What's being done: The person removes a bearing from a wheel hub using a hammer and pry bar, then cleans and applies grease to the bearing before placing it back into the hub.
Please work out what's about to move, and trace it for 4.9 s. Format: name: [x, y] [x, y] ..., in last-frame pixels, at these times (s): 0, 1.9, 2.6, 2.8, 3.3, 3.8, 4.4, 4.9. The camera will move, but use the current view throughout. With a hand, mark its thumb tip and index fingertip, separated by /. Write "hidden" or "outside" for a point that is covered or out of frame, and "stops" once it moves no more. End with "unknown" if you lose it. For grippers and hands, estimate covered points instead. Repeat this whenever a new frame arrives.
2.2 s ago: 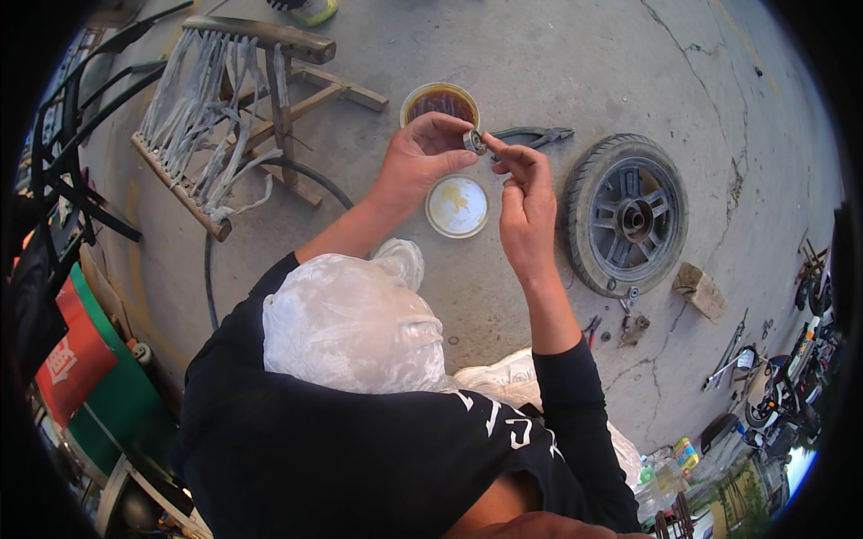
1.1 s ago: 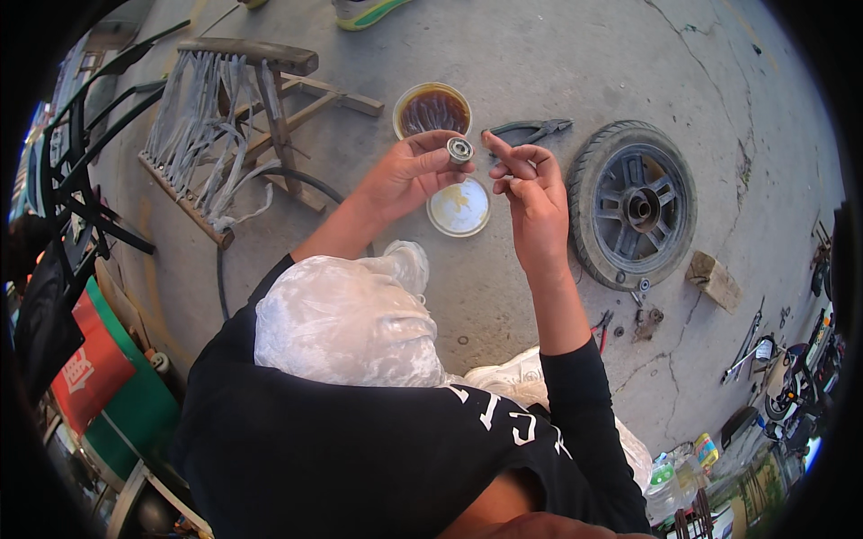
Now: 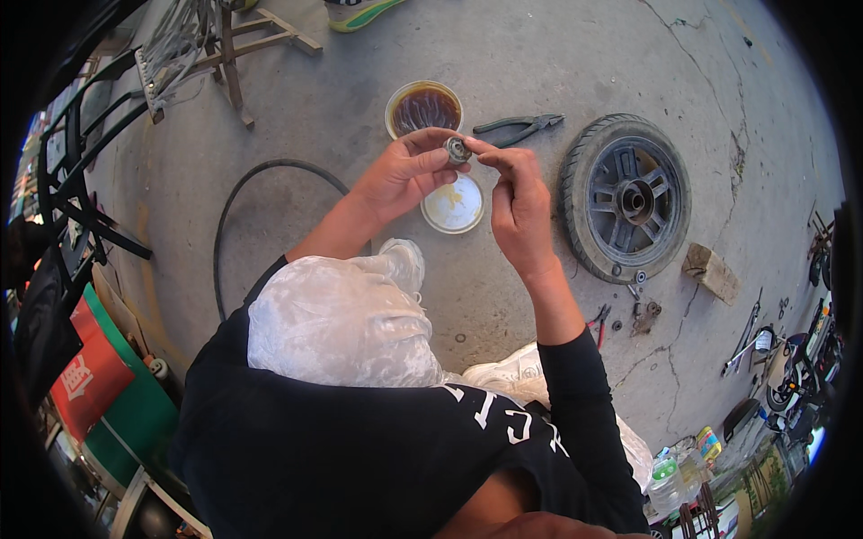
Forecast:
small steel ball bearing: [457, 150] [450, 160] [452, 173] [450, 175] [453, 171] [455, 160] [451, 161] [444, 156]
left hand: [439, 152]/[456, 134] [430, 143]/[450, 143] [436, 152]/[465, 166] [435, 152]/[460, 173] [436, 150]/[459, 162] [437, 147]/[462, 151] [435, 149]/[452, 145] [438, 158]/[440, 141]
right hand: [500, 184]/[484, 158] [496, 205]/[488, 181] [494, 198]/[485, 182] [510, 191]/[496, 175] [502, 201]/[488, 184] [496, 198]/[489, 173] [487, 204]/[479, 178] [485, 189]/[483, 160]

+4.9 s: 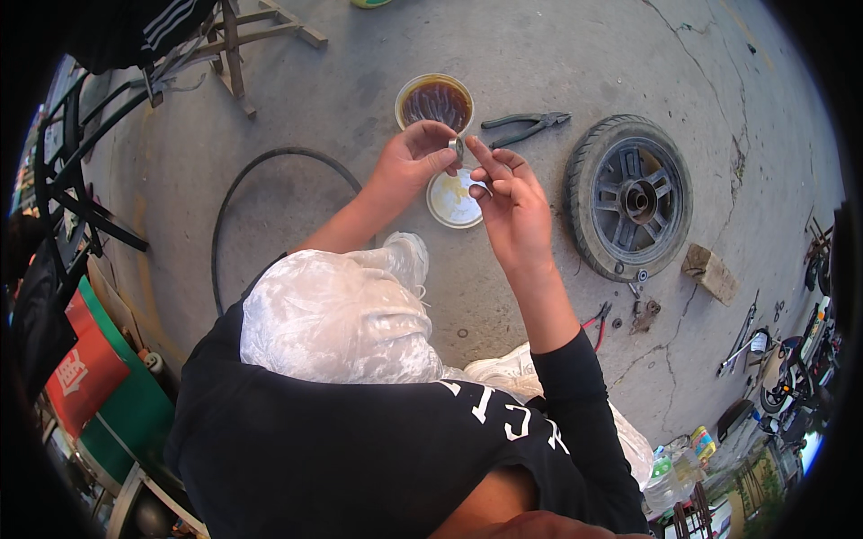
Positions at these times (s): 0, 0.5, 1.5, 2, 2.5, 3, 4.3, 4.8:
small steel ball bearing: [457, 150] [403, 124] [391, 117] [393, 113] [415, 88] [420, 103] [623, 256] [640, 285]
thin black bearing seal ring: [485, 187] [507, 176] hidden hidden hidden hidden [637, 278] [649, 296]
left hand: [451, 151]/[453, 135] [385, 121]/[399, 122] [375, 111]/[387, 115] [376, 106]/[389, 112] [393, 82]/[407, 89] [406, 93]/[419, 98] [621, 247]/[625, 248] [642, 279]/[647, 279]
right hand: [498, 184]/[496, 156] [505, 166]/[504, 148] [487, 166]/[472, 169] [506, 157]/[500, 146] [512, 151]/[508, 148] [528, 278]/[525, 277] [634, 286]/[641, 288] [639, 301]/[652, 303]

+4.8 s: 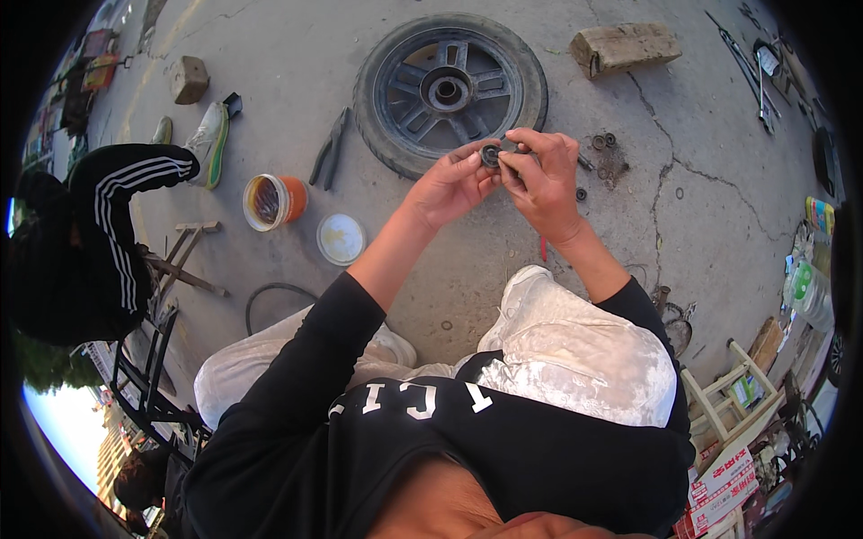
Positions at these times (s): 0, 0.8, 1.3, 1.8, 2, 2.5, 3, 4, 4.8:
left hand: [473, 153]/[499, 140] [478, 150]/[492, 131] [481, 145]/[491, 136] [485, 148]/[487, 138] [486, 148]/[483, 137] [490, 144]/[488, 134] [491, 152]/[490, 148] [488, 164]/[489, 159] [489, 171]/[487, 160]
right hand: [505, 170]/[507, 159] [495, 162]/[502, 136] [496, 160]/[501, 137] [506, 149]/[501, 144] [506, 153]/[501, 147] [510, 151]/[504, 148] [509, 154]/[505, 147] [504, 168]/[502, 163] [501, 175]/[502, 168]

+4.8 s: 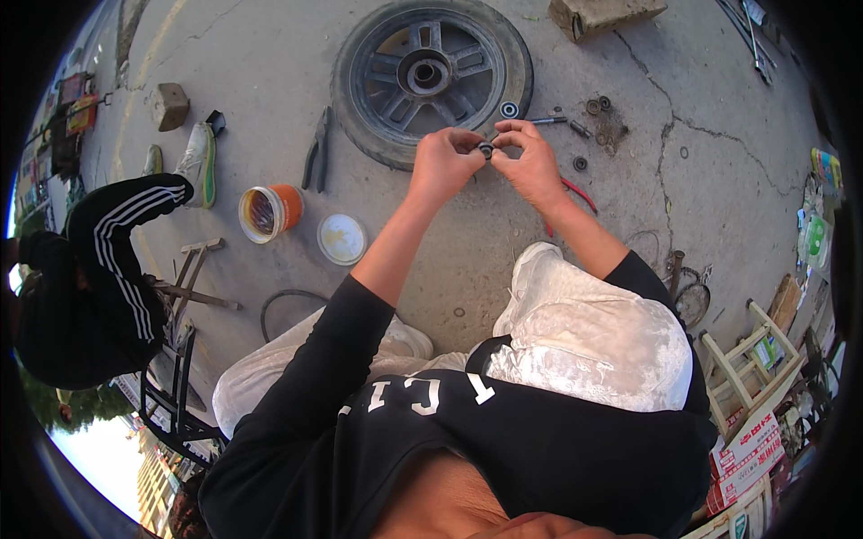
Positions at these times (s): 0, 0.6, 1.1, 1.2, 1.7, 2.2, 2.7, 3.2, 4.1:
small steel ball bearing: [485, 151] [587, 39] [604, 9] [595, 6] stops
left hand: [480, 153]/[476, 141] [443, 118]/[462, 119] [403, 129]/[446, 118] [400, 125]/[446, 115] [359, 126]/[402, 115] [355, 134]/[346, 142] [374, 154]/[356, 149] [404, 149]/[382, 123] [434, 186]/[433, 142]
right hand: [494, 154]/[494, 147] [590, 47]/[590, 51] [605, 24]/[608, 5] [605, 34]/[604, 8] [609, 31]/[609, 2] [630, 10]/[652, 16] [622, 27]/[634, 22] [626, 81]/[610, 74] [694, 263]/[694, 257]

